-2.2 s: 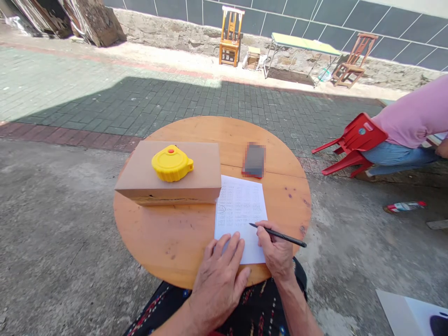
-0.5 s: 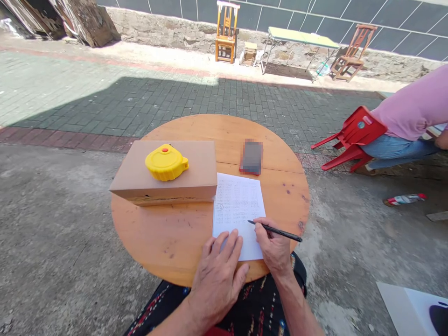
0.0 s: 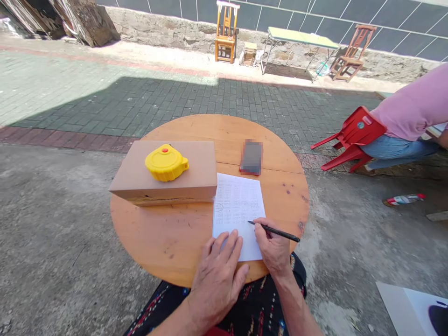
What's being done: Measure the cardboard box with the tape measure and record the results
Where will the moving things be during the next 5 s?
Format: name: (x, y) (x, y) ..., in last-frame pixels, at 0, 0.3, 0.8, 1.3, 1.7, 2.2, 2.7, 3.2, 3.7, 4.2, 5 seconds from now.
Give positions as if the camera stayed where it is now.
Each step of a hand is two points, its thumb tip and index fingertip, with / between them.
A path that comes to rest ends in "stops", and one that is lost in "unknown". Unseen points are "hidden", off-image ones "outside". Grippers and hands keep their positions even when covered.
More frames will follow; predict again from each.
black pen: (275, 231) (276, 232) (306, 244) (317, 259) (313, 260) (307, 263) (306, 258) (330, 266) (319, 273) (303, 244) (272, 236)
left hand: (245, 264)/(244, 241) (245, 264)/(244, 240) (244, 264)/(244, 242) (243, 265)/(246, 245) (243, 268)/(245, 246) (242, 268)/(243, 248) (257, 264)/(258, 251) (252, 260)/(252, 240) (250, 260)/(254, 246) (252, 267)/(256, 253) (253, 268)/(257, 254)
right hand: (258, 224)/(253, 224) (259, 225)/(255, 225) (279, 215)/(275, 208) (275, 216)/(271, 209) (272, 217)/(266, 211) (272, 216)/(267, 210) (273, 216)/(265, 211) (274, 219)/(268, 214) (275, 219)/(268, 216) (275, 210)/(268, 202) (270, 214)/(271, 216)

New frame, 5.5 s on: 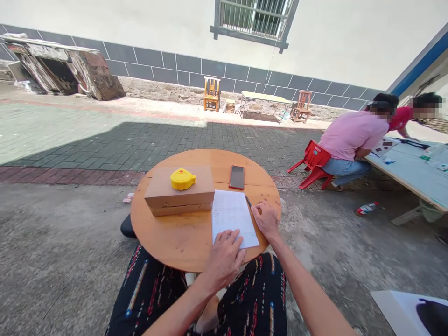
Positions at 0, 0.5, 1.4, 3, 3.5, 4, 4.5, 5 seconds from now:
left hand: (244, 250)/(246, 243) (210, 227)/(213, 213) (159, 182)/(157, 176) (161, 185)/(156, 178) (161, 184)/(154, 178) (160, 184)/(152, 176) (242, 237)/(243, 224) (244, 250)/(240, 229)
right hand: (256, 207)/(255, 211) (260, 206)/(256, 208) (184, 184)/(195, 170) (195, 179)/(205, 164) (256, 169)/(242, 179) (249, 210)/(243, 219) (246, 215)/(242, 220) (229, 179)/(241, 174)

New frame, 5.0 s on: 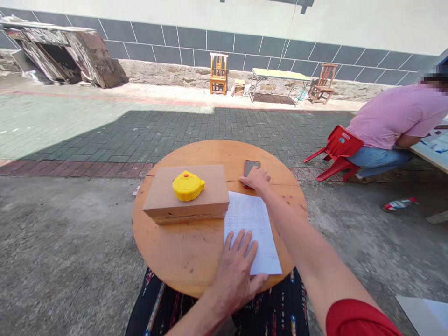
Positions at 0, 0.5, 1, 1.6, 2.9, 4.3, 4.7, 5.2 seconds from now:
brown cardboard box: (188, 195) (188, 195) (188, 195) (188, 195) (185, 224) (138, 262) stops
yellow tape measure: (188, 186) (188, 186) (188, 186) (188, 186) (245, 215) outside (250, 226) (241, 204)
smartphone in red case: (251, 171) (244, 184) (240, 186) stops
left hand: (265, 274)/(259, 244) (264, 267)/(259, 241) (251, 294)/(249, 267) (144, 212)/(131, 195) (153, 245)/(146, 228) outside (80, 225)/(86, 236) (123, 209)/(117, 220)
right hand: (242, 178)/(255, 171) (241, 188)/(251, 182) (284, 213)/(283, 203) (212, 210)/(217, 188) (250, 214)/(247, 205) outside (260, 236)/(243, 216) (246, 201)/(238, 203)

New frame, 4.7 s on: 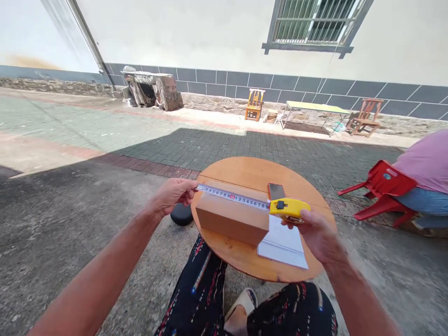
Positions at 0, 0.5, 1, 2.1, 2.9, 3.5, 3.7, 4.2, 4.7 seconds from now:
yellow tape measure: (289, 210) (281, 199) (283, 201) (271, 196) (272, 194) (234, 275) (222, 261) (220, 251) (218, 253)
left hand: (199, 185)/(195, 194) (204, 187)/(200, 193) (208, 187)/(203, 194) (201, 182)/(203, 179) unknown
right hand: (298, 211)/(285, 204) (287, 195)/(279, 198) (291, 197)/(282, 200) (278, 191)/(269, 189) (276, 192)/(268, 188) (237, 282)/(226, 234) (230, 250)/(218, 234) (227, 234)/(215, 231) (226, 236)/(215, 235)

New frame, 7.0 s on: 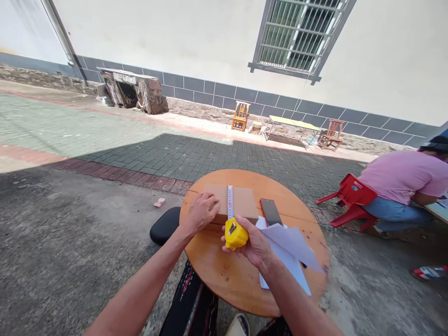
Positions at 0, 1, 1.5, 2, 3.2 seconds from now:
yellow tape measure: (236, 233) (236, 238) (258, 294) (258, 306) (229, 197)
left hand: (217, 204)/(220, 204) (220, 203)/(220, 205) (221, 201)/(219, 191) (229, 247)/(227, 244) (214, 295)/(220, 291)
right hand: (235, 215)/(228, 221) (235, 221)/(231, 225) (254, 299)/(243, 265) outside/(243, 271) (245, 203)/(245, 185)

